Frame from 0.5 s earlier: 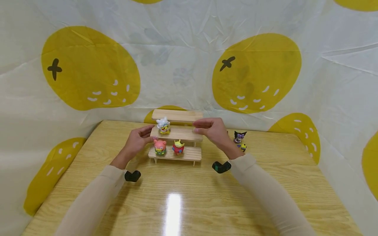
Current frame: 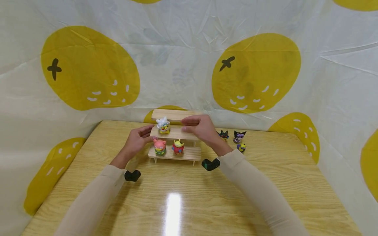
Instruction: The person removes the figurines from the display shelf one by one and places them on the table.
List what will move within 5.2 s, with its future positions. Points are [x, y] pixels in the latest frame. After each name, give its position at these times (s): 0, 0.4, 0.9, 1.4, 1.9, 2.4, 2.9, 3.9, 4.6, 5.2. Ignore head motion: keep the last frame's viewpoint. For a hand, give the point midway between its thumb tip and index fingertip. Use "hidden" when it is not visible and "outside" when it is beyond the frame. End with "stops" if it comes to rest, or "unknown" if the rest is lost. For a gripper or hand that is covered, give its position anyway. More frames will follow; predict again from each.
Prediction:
white and yellow figurine: [164, 126] [164, 126] [164, 126] [163, 127] [163, 128] [165, 127] [170, 128] [188, 128] [198, 129] [205, 130]
right hand: [184, 125] [177, 123] [169, 119] [166, 122] [164, 125] [166, 125] [173, 124] [192, 124] [201, 126] [210, 128]

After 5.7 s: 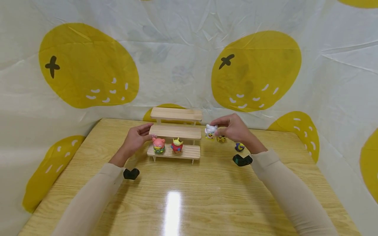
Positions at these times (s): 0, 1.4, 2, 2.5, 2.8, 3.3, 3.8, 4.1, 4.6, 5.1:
white and yellow figurine: [211, 132] [223, 142] [223, 145] [223, 146] [223, 146] [224, 146] [224, 145] stops
right hand: [215, 130] [227, 141] [227, 144] [226, 145] [226, 145] [227, 144] [227, 143] [227, 142] [230, 138] [218, 143]

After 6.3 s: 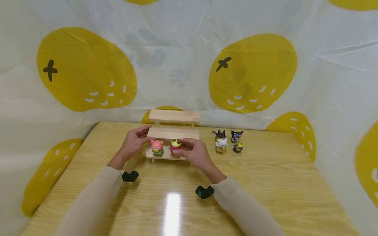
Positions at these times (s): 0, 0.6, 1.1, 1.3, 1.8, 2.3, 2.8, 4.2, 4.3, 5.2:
red figurine with yellow-green head: [175, 147] [177, 147] [187, 147] [191, 148] [199, 149] [206, 149] [214, 149] [230, 149] [230, 149] [236, 151]
right hand: [179, 147] [176, 146] [186, 149] [190, 149] [199, 150] [206, 150] [214, 150] [231, 149] [231, 149] [236, 151]

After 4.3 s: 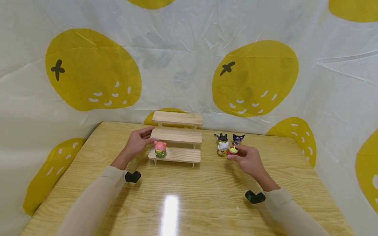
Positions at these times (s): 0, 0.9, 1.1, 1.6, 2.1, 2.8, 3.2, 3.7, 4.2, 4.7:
red figurine with yellow-green head: [232, 153] [237, 154] [239, 155] [240, 156] [242, 157] stops
right hand: [233, 153] [238, 154] [239, 156] [242, 157] [244, 158] stops

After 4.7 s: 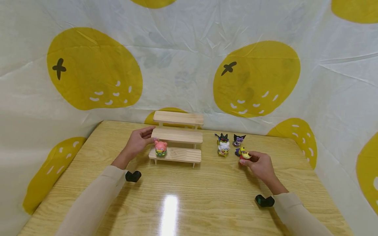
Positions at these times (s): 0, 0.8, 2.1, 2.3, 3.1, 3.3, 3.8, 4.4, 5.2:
right hand: [247, 159] [247, 159] [238, 153] [230, 155] [202, 156] [193, 155] [177, 150] [164, 147] [162, 147]

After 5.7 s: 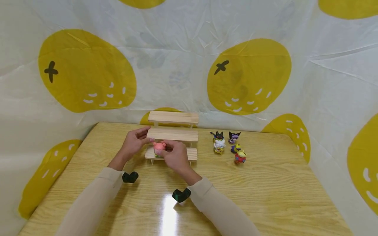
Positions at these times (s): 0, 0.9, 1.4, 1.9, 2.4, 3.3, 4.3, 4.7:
pink and green figurine: [159, 149] [169, 150] [171, 150] [173, 151] [176, 151] [181, 151] [190, 153] [195, 153]
right hand: [160, 148] [170, 148] [173, 149] [175, 150] [177, 150] [183, 150] [193, 151] [198, 152]

